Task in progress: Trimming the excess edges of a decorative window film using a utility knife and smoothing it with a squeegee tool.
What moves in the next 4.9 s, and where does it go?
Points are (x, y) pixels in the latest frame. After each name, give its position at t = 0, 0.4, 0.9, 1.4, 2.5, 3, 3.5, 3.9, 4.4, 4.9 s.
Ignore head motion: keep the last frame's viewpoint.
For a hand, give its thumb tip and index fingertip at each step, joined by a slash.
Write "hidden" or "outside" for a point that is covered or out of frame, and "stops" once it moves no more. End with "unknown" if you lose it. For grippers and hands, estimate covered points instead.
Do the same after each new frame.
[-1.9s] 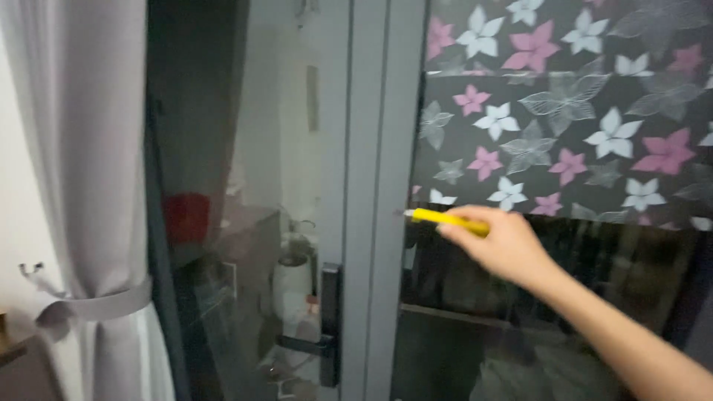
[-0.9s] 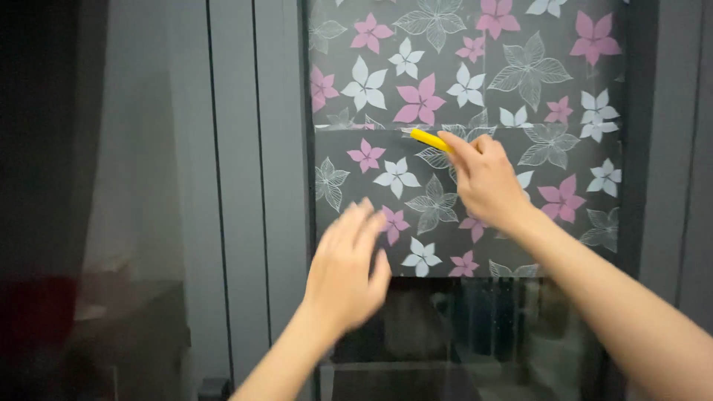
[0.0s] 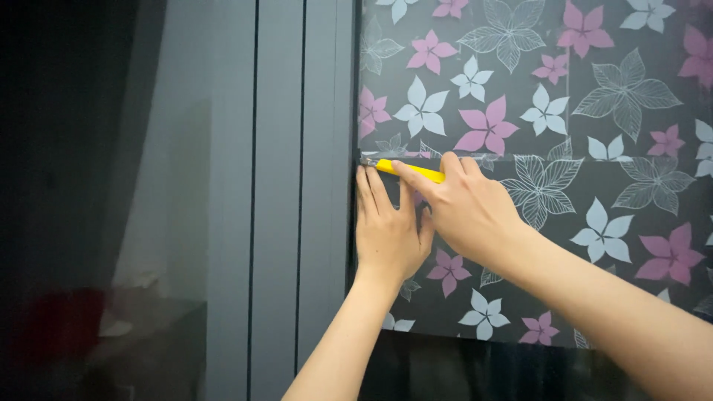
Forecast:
yellow utility knife: (423, 174) (424, 174) (423, 170) (424, 171) (438, 172) (446, 171) (458, 171) (463, 172) (474, 173) (493, 174)
right hand: (441, 195)/(404, 165) (446, 193)/(406, 168) (450, 188)/(406, 163) (451, 193)/(405, 163) (465, 194)/(415, 162) (477, 195)/(423, 160) (489, 196)/(436, 161) (494, 194)/(442, 161) (511, 198)/(455, 164) (529, 196)/(473, 164)

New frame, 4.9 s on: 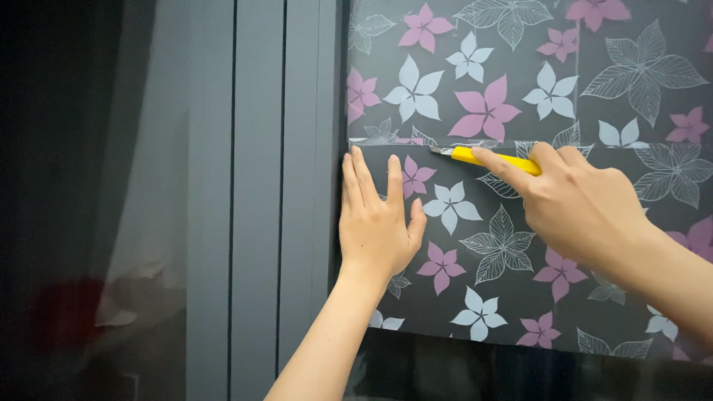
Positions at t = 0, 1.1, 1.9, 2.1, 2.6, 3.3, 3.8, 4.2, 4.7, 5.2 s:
yellow utility knife: (502, 160) (415, 158) (413, 158) (413, 158) (421, 158) (406, 152) (422, 158) (415, 154) stops
right hand: (543, 185)/(480, 150) (429, 183)/(388, 148) (431, 186)/(388, 148) (436, 186)/(386, 147) (438, 187)/(393, 147) (430, 183)/(380, 142) (442, 185)/(395, 148) (434, 186)/(389, 146) (434, 182)/(390, 146) (442, 165)/(395, 146)

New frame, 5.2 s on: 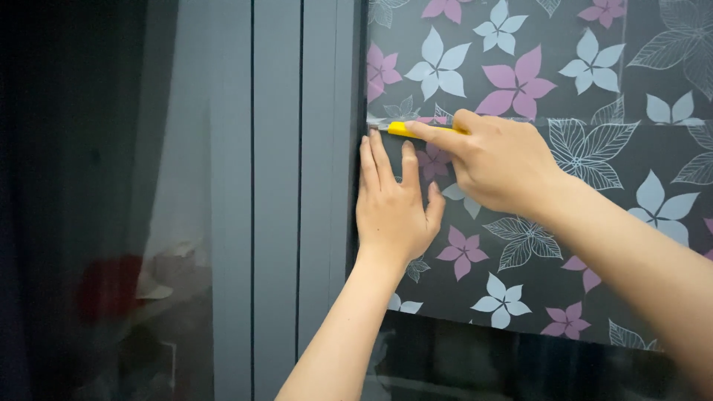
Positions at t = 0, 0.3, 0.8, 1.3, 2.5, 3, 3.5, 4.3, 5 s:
yellow utility knife: (435, 129) (435, 131) (453, 80) (435, 144) (509, 160) (569, 146) (575, 150) (530, 151) (548, 152)
left hand: (431, 183)/(407, 145) (432, 183)/(407, 145) (434, 183)/(408, 144) (429, 184)/(406, 149) (437, 186)/(416, 126) (497, 162)/(428, 111) (495, 147)/(432, 97) (468, 140)/(392, 98) (467, 139)/(391, 98)
right hand: (460, 146)/(412, 127) (461, 148)/(413, 126) (476, 106)/(443, 78) (457, 167)/(414, 133) (549, 165)/(489, 144) (600, 166)/(579, 137) (602, 160)/(585, 138) (528, 162)/(507, 137) (565, 164)/(521, 136)

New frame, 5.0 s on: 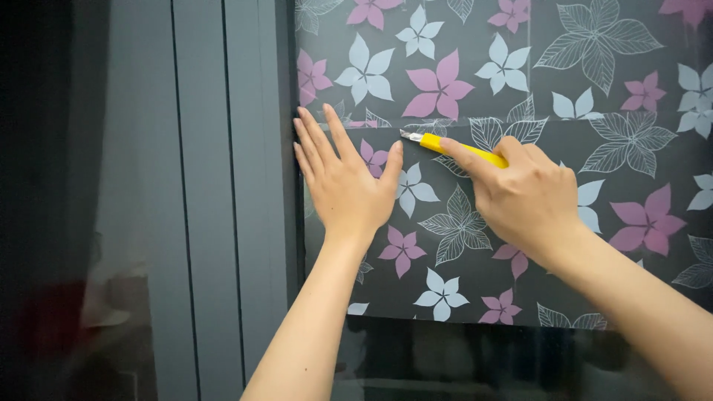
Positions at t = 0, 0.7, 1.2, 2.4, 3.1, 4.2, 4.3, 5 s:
yellow utility knife: (470, 151) (457, 146) (468, 145) (513, 149) (538, 147) (573, 147) (580, 147) (619, 149)
left hand: (397, 143)/(323, 106) (393, 144)/(332, 103) (397, 153)/(392, 114) stops
right hand: (486, 161)/(445, 137) (478, 151)/(429, 133) (493, 153)/(442, 134) (529, 158)/(486, 136) (566, 154)/(512, 137) (596, 158)/(547, 135) (609, 159)/(553, 135) (646, 163)/(590, 137)

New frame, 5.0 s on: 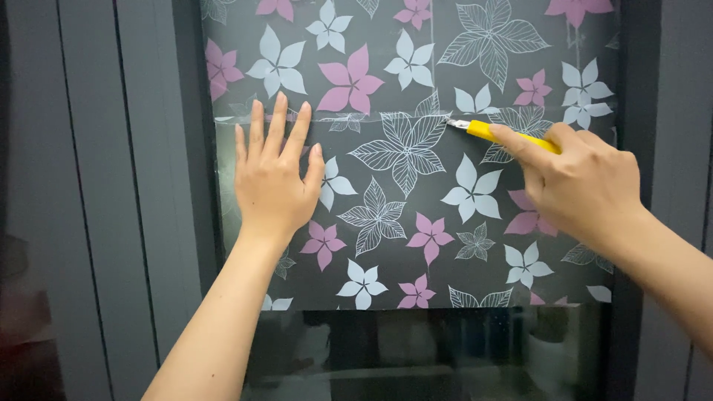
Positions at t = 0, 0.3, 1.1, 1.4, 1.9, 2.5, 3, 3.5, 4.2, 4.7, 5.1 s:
yellow utility knife: (518, 137) (539, 138) (566, 140) (565, 138) (573, 133) (616, 133) (654, 135) (678, 130) outside (693, 116) (702, 122)
left hand: (315, 147)/(307, 107) (316, 148)/(309, 107) (316, 149)/(309, 108) (397, 152)/(383, 98) (499, 145)/(488, 92) (500, 144)/(488, 92) (502, 144)/(491, 92) (502, 145)/(489, 94) (563, 154)/(563, 102) (606, 152)/(603, 101) (573, 121)/(567, 113)
right hand: (540, 150)/(493, 126) (564, 161)/(518, 127) (580, 158)/(546, 124) (583, 157)/(542, 122) (598, 154)/(547, 122) (637, 153)/(591, 119) (688, 157)/(632, 121) outside/(652, 116) outside (703, 136)/(706, 102) (711, 141)/(707, 115)

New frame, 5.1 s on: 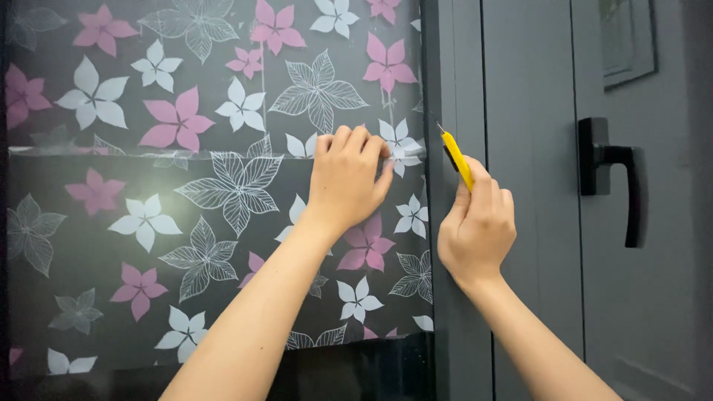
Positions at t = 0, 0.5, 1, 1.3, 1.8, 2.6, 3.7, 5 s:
yellow utility knife: (462, 169) (463, 172) (465, 169) (464, 169) (463, 173) (492, 175) (449, 158) hidden
left hand: (388, 164)/(380, 157) (391, 154)/(384, 154) (427, 146)/(432, 108) (430, 124)/(425, 84) (315, 151)/(313, 105) (424, 186)/(440, 152) (413, 184)/(398, 142) (412, 185)/(398, 142)
right hand: (469, 185)/(465, 164) (469, 186)/(466, 165) (472, 187)/(469, 162) (473, 188)/(469, 162) (470, 185)/(464, 169) (493, 193)/(487, 146) (469, 163)/(437, 148) (486, 170)/(467, 176)

